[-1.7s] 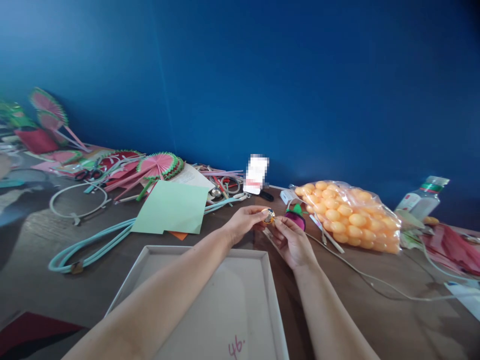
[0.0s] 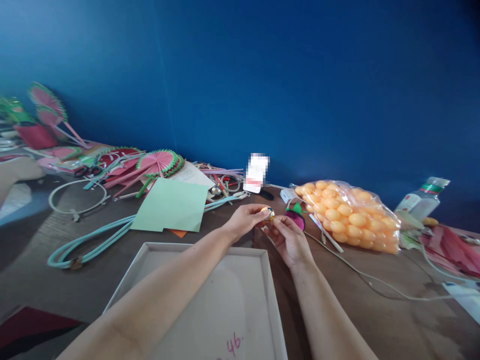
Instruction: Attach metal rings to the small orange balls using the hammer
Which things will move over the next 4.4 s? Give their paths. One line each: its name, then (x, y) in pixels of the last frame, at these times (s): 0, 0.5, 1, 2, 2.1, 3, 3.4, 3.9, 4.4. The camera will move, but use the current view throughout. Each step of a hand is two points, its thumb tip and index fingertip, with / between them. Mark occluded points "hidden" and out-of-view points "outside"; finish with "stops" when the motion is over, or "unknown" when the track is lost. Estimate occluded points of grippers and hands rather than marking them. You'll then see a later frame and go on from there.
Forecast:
small orange ball with metal cap: (269, 213) (268, 212) (269, 212) (269, 213) (270, 212) (269, 213) (266, 211) (255, 205) (243, 201)
left hand: (273, 211)/(273, 210) (273, 213)/(273, 210) (273, 212)/(274, 212) (273, 213)/(275, 213) (274, 212)/(276, 212) (273, 213)/(276, 210) (267, 206)/(269, 207) (253, 198)/(254, 201) (240, 193)/(242, 194)
right hand: (275, 219)/(277, 222) (275, 219)/(277, 221) (276, 220)/(277, 223) (275, 219)/(277, 223) (276, 218)/(277, 222) (275, 219)/(277, 223) (278, 217)/(276, 219) (265, 239)/(269, 232) (276, 229)/(271, 224)

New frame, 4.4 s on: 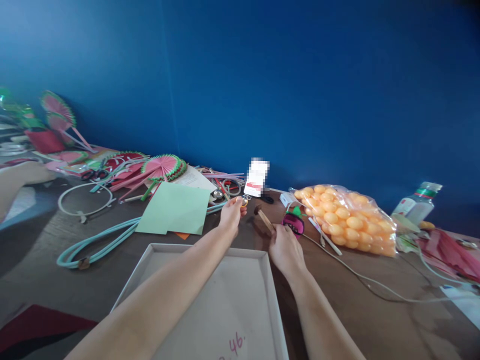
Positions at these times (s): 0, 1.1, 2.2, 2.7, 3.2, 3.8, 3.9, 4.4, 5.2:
small orange ball with metal cap: (244, 204) (250, 204) (244, 203) (253, 205) (256, 206) (256, 207) (258, 208) (262, 211) (266, 215)
wooden-handled hammer: (270, 227) (277, 220) (267, 237) stops
left hand: (241, 196)/(243, 198) (248, 198)/(250, 199) (242, 196)/(242, 197) (253, 197)/(253, 200) (256, 199)/(256, 202) (256, 200)/(256, 203) (256, 200)/(256, 203) (261, 204)/(263, 209) (265, 207)/(268, 213)
right hand: (276, 232)/(271, 227) (280, 224)/(279, 218) (271, 239)/(271, 237) (292, 222)/(288, 224) (291, 222)/(287, 218) (292, 214)/(289, 209) (291, 213)/(288, 210) (278, 222)/(277, 217) (277, 223)/(278, 221)

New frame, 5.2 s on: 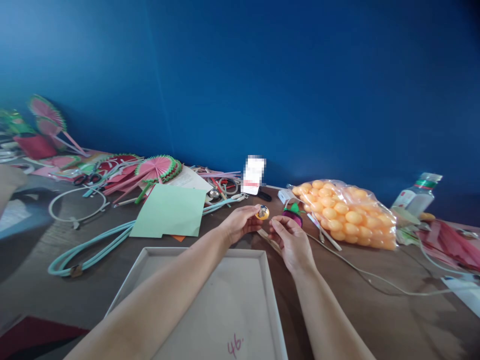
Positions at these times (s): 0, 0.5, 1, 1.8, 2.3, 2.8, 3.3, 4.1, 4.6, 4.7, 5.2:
left hand: (261, 205)/(265, 211) (267, 209)/(268, 215) stops

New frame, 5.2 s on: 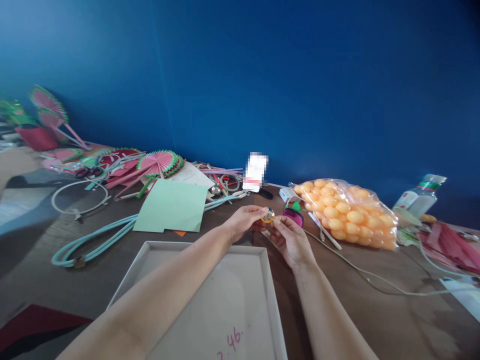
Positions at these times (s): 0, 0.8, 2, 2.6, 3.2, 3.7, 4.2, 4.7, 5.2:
small orange ball with metal cap: (268, 216) (268, 216) (269, 215) (268, 214) (270, 215) (264, 210) (257, 204) (253, 203) (244, 199)
wooden-handled hammer: (267, 234) (267, 234) (267, 234) (267, 234) (267, 234) (267, 234) (264, 231) (263, 230) (271, 223)
left hand: (272, 208)/(272, 214) (271, 208)/(272, 214) (273, 211)/(272, 214) (270, 206)/(273, 214) (273, 210)/(274, 213) (261, 203)/(266, 209) (253, 197)/(260, 204) (250, 194)/(254, 201) (240, 193)/(245, 197)
right hand: (276, 221)/(276, 222) (276, 220)/(276, 221) (274, 220)/(276, 221) (278, 217)/(277, 221) (275, 219)/(277, 223) (272, 220)/(271, 221) (266, 238)/(265, 230) (268, 237)/(265, 230) (275, 226)/(271, 220)

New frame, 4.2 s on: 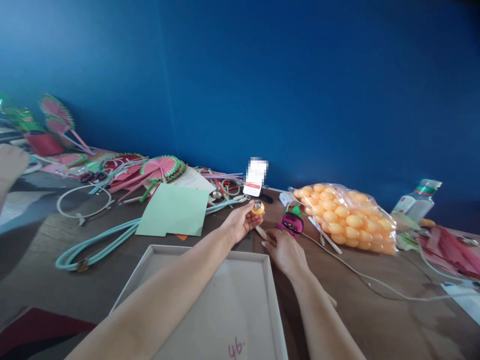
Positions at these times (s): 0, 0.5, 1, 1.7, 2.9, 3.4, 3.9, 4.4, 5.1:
small orange ball with metal cap: (258, 208) (254, 207) (245, 203) (252, 206) (249, 205) (242, 204) (246, 202) (248, 205) (250, 206)
wooden-handled hammer: (265, 235) (264, 234) (271, 227) (279, 221) (275, 222) (293, 251) (287, 259) stops
left hand: (254, 201)/(260, 208) (250, 199)/(255, 205) (241, 197)/(246, 201) (249, 199)/(254, 205) (245, 200)/(249, 203) (238, 196)/(240, 200) (243, 197)/(244, 200) (247, 198)/(248, 203) (249, 198)/(250, 203)
right hand: (267, 242)/(266, 234) (268, 241)/(265, 234) (276, 230)/(272, 224) (282, 227)/(279, 212) (279, 227)/(276, 214) (275, 238)/(269, 230) (283, 226)/(280, 227) (289, 222)/(288, 218) (288, 223)/(284, 224)

